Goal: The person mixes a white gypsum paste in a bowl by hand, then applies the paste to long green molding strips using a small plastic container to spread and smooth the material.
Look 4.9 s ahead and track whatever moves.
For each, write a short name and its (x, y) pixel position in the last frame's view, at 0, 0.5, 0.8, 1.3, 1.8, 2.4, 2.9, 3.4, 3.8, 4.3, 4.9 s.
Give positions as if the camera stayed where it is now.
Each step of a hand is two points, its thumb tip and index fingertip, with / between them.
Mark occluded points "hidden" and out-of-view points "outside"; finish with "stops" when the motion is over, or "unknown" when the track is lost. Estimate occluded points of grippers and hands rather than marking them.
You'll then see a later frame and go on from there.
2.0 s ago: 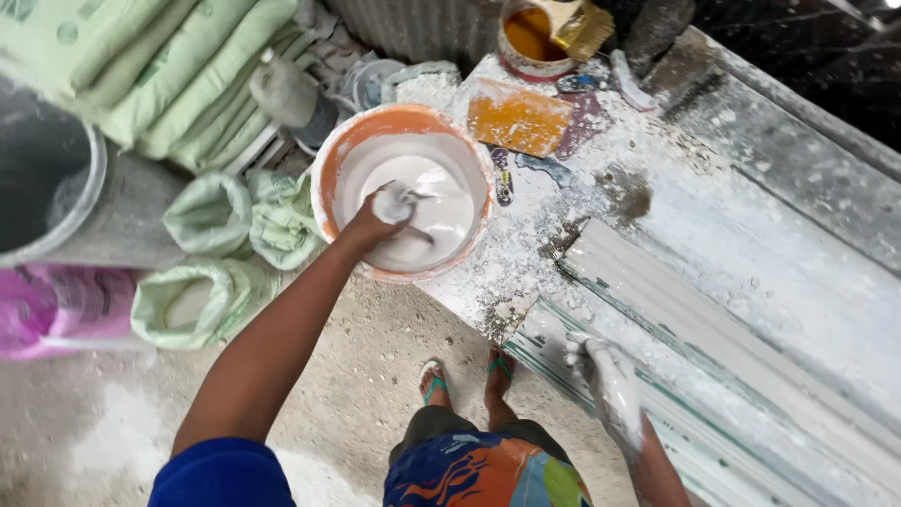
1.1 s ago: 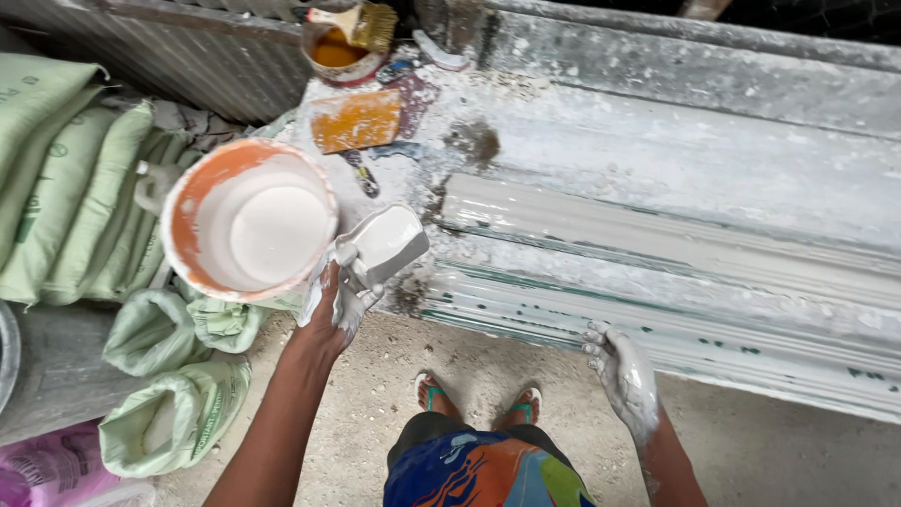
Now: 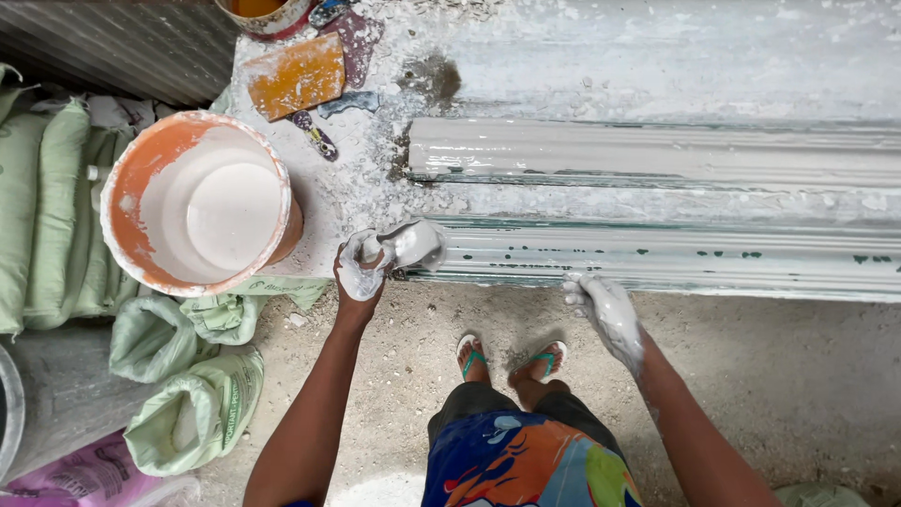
small plastic scoop container: (411, 244) (532, 237) (716, 234) outside outside outside outside outside outside outside (729, 271)
left hand: (396, 252)/(384, 243) (524, 249)/(504, 225) (709, 249)/(698, 225) outside outside outside outside outside outside outside (751, 293)/(714, 276)
right hand: (583, 285)/(570, 286) (688, 293)/(673, 293) (839, 305)/(824, 307) outside outside outside outside outside outside outside (841, 160)/(870, 183)

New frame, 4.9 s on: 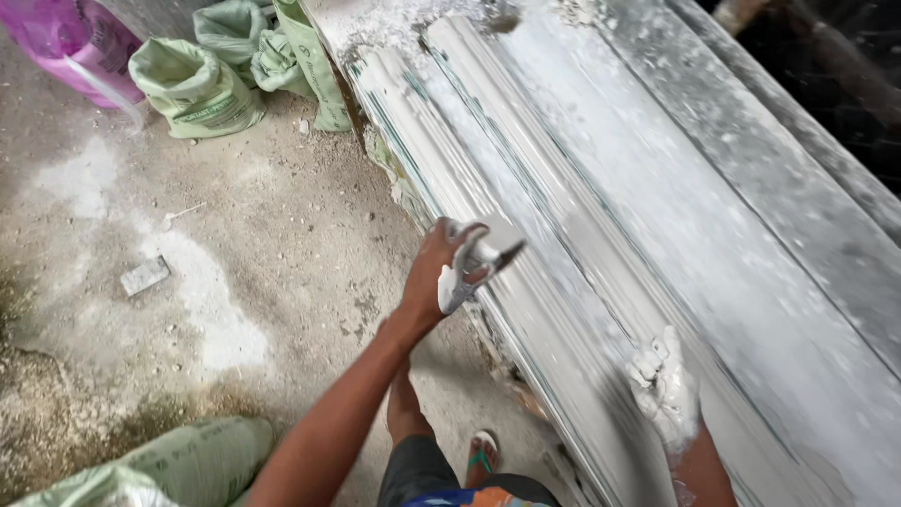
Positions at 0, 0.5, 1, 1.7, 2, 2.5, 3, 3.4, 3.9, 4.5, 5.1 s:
small plastic scoop container: (494, 242) (367, 46) (375, 39) outside stops
left hand: (490, 274)/(485, 240) (367, 72)/(358, 37) (377, 60)/(371, 35) (481, 62)/(455, 50) (489, 101)/(459, 65) (520, 151)/(491, 121) (667, 355)/(629, 316) outside/(753, 465) outside outside outside
right hand: (670, 336)/(667, 368) (485, 167)/(478, 183) (509, 16)/(486, 26) (481, 34)/(475, 31) (446, 22)/(448, 21) (487, 106)/(478, 95) (683, 351)/(669, 324) outside/(784, 479) outside outside outside

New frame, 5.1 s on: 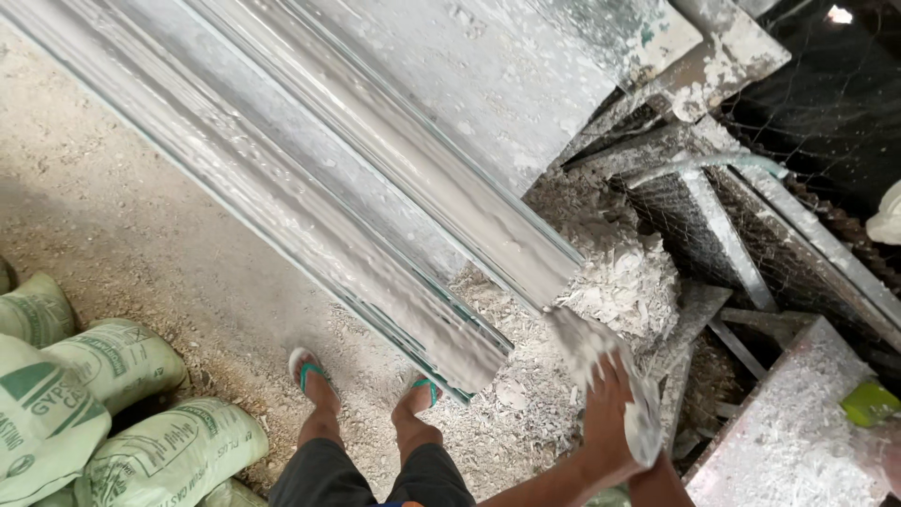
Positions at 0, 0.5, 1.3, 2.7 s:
left hand: (665, 451)/(626, 367) (300, 263)/(319, 247) outside outside
right hand: (628, 434)/(641, 408) (595, 276)/(605, 283) (217, 15)/(229, 23) outside

